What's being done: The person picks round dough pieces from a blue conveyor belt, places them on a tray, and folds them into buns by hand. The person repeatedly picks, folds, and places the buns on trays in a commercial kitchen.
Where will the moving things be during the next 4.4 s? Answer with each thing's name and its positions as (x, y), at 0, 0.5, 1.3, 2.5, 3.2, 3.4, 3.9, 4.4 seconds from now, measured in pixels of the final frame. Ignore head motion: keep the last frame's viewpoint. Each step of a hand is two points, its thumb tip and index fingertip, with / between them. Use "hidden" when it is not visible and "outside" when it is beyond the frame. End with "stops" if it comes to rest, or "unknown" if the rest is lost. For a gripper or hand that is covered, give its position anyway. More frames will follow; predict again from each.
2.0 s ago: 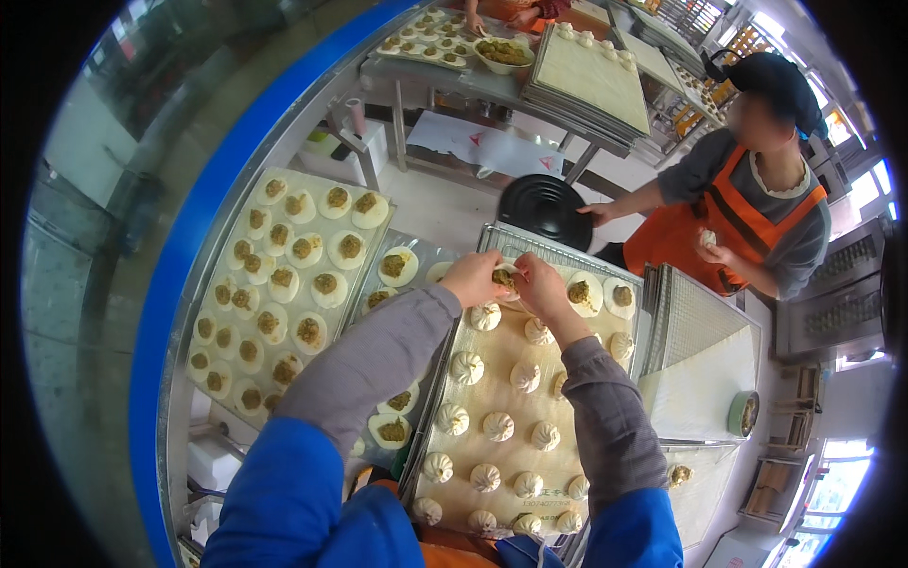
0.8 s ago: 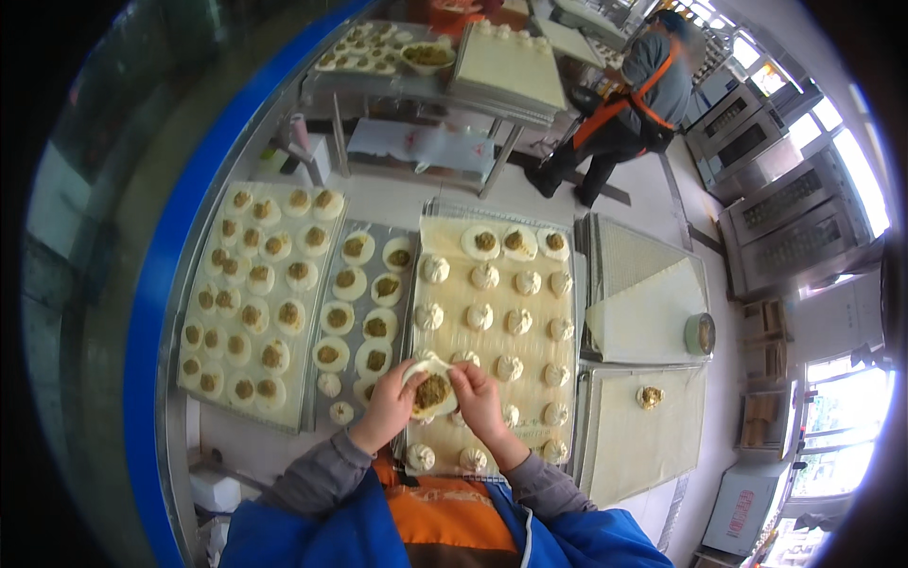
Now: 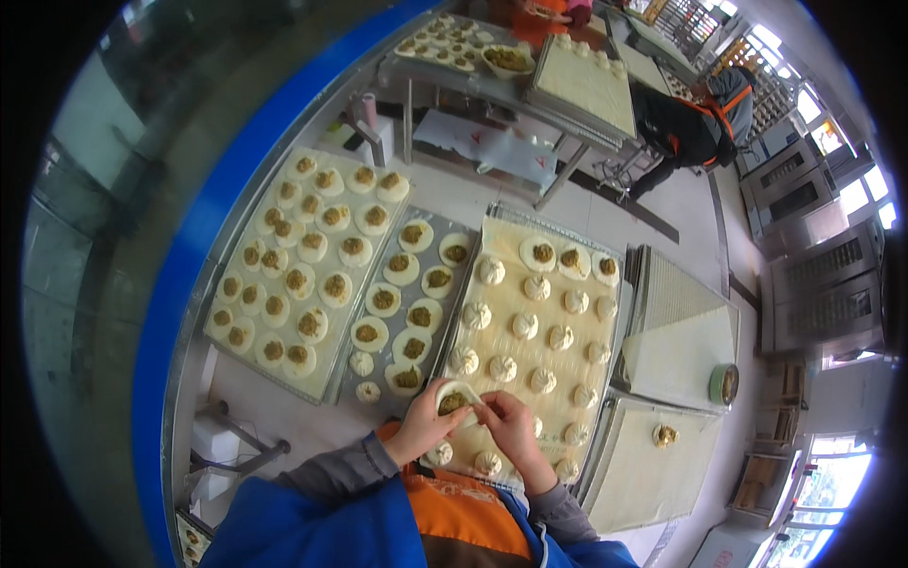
filled dough wrapper (bun): (455, 403) (454, 416) (449, 441) (464, 433) (463, 423) (462, 430) (460, 421) (463, 419)
left hand: (466, 406)/(462, 386) (466, 417)/(470, 405) (460, 439)/(470, 423) (465, 431)/(473, 413) (460, 425)/(473, 399) stops
right hand: (476, 407)/(478, 400) (476, 421)/(476, 408) (467, 436)/(463, 420) (478, 432)/(474, 419) (475, 428)/(477, 414) (474, 434)/(475, 420) (475, 427)/(473, 413) (476, 426)/(472, 415)

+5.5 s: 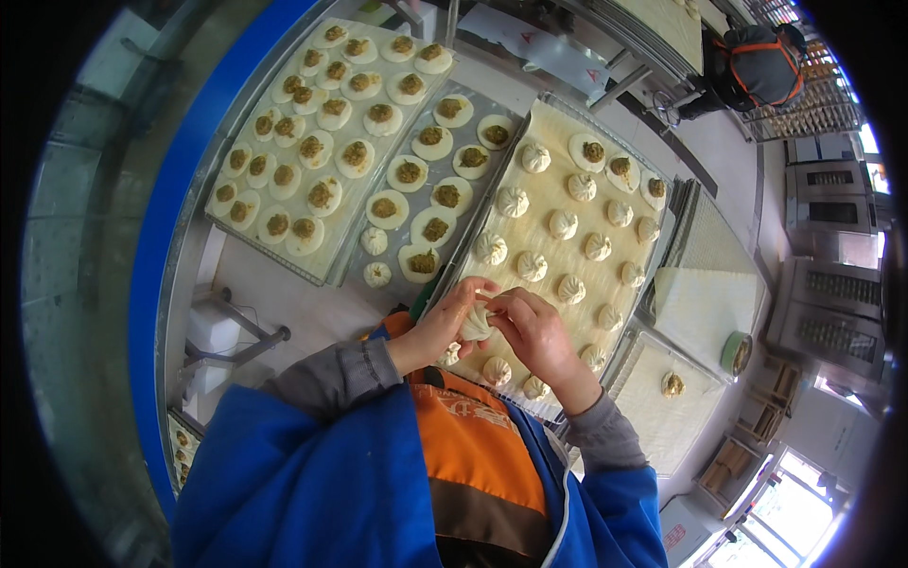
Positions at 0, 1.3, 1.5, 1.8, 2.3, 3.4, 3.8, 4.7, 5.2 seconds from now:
filled dough wrapper (bun): (475, 321) (466, 331) (470, 336) (480, 316) (446, 308) (404, 283) (407, 269) (420, 271) (417, 260)
left hand: (469, 282)/(496, 301) (479, 282)/(490, 326) (480, 282)/(493, 320) (466, 287)/(484, 299) (430, 269)/(463, 294) (381, 254)/(415, 270) (382, 241)/(418, 255) (390, 243)/(429, 258) (388, 233)/(426, 245)
right hand: (493, 322)/(497, 309) (482, 342)/(487, 331) (486, 341)/(489, 332) (487, 326)/(494, 316) (457, 315)/(459, 305) (468, 191)/(471, 190) (465, 193)/(466, 195) (467, 195)/(466, 193) (461, 186)/(462, 186)

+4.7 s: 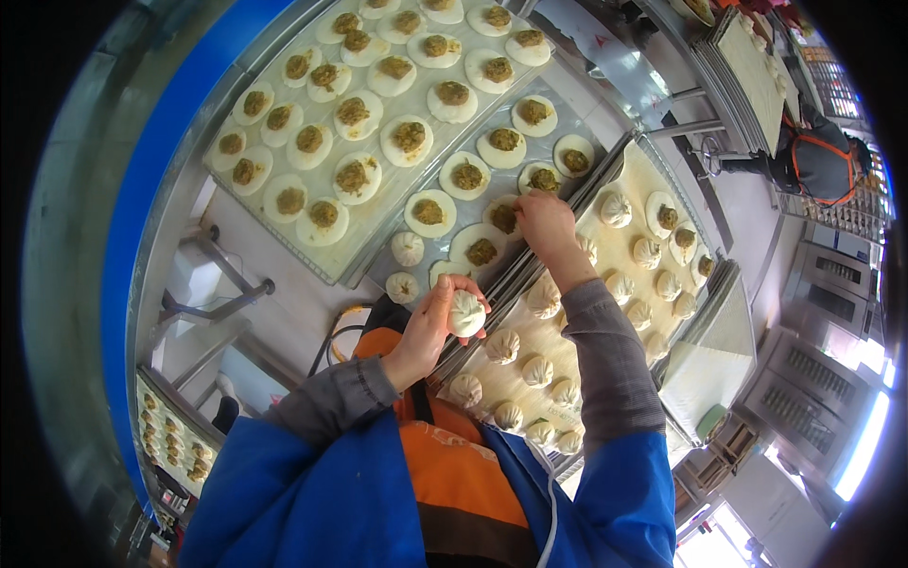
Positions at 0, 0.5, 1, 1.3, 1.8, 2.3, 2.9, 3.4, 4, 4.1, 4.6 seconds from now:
filled dough wrapper (bun): (465, 314) (466, 301) (499, 321) (519, 324) (633, 235) (646, 177) stops
left hand: (439, 274)/(477, 298) (440, 263)/(478, 284) (468, 274)/(512, 295) (486, 274)/(531, 302) (565, 243)/(579, 240) (588, 144)/(588, 137) (597, 132)/(593, 128) (606, 130)/(606, 128) (630, 122)/(630, 113) (656, 162)/(661, 148) (650, 231)/(664, 199)
right hand: (520, 214)/(519, 211) (526, 213)/(526, 213) (523, 331)/(521, 310) (551, 345)/(559, 316) (611, 252)/(635, 213) (666, 202)/(681, 184) (698, 261)/(700, 257) (698, 262)/(698, 261) (712, 263)/(712, 263) (711, 255)/(712, 252) (678, 245)/(683, 236)

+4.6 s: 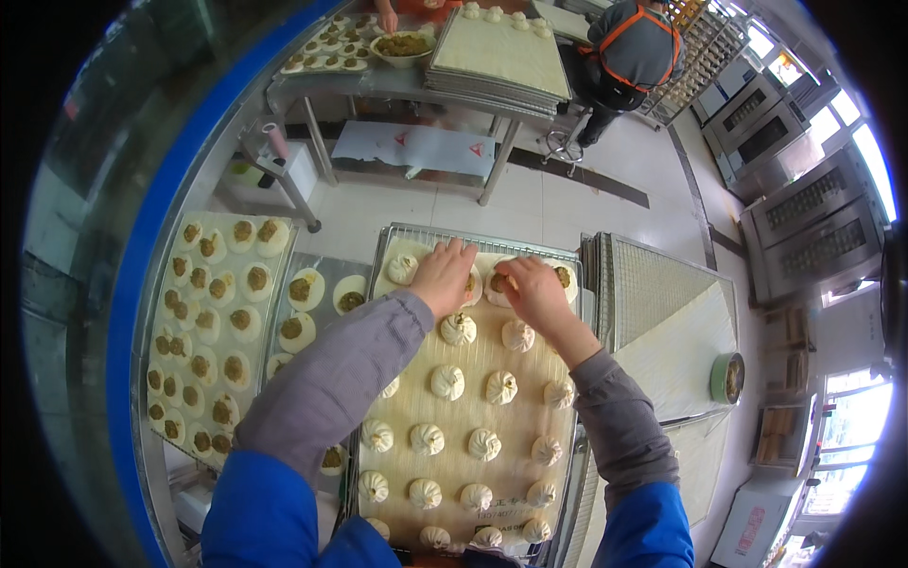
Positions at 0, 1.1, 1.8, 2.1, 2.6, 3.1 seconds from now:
filled dough wrapper (bun): (467, 284) (463, 286) (403, 515) (395, 532) (401, 548) (412, 548)
left hand: (473, 295)/(462, 257) (473, 300)/(470, 274) (411, 508)/(413, 489) (406, 518)/(413, 505) (412, 535)/(420, 523) (410, 537)/(422, 504)
right hand: (501, 286)/(499, 274) (489, 299)/(487, 291) (429, 510)/(433, 501) (424, 526)/(421, 518) (421, 547)/(417, 536) (425, 543)/(423, 533)

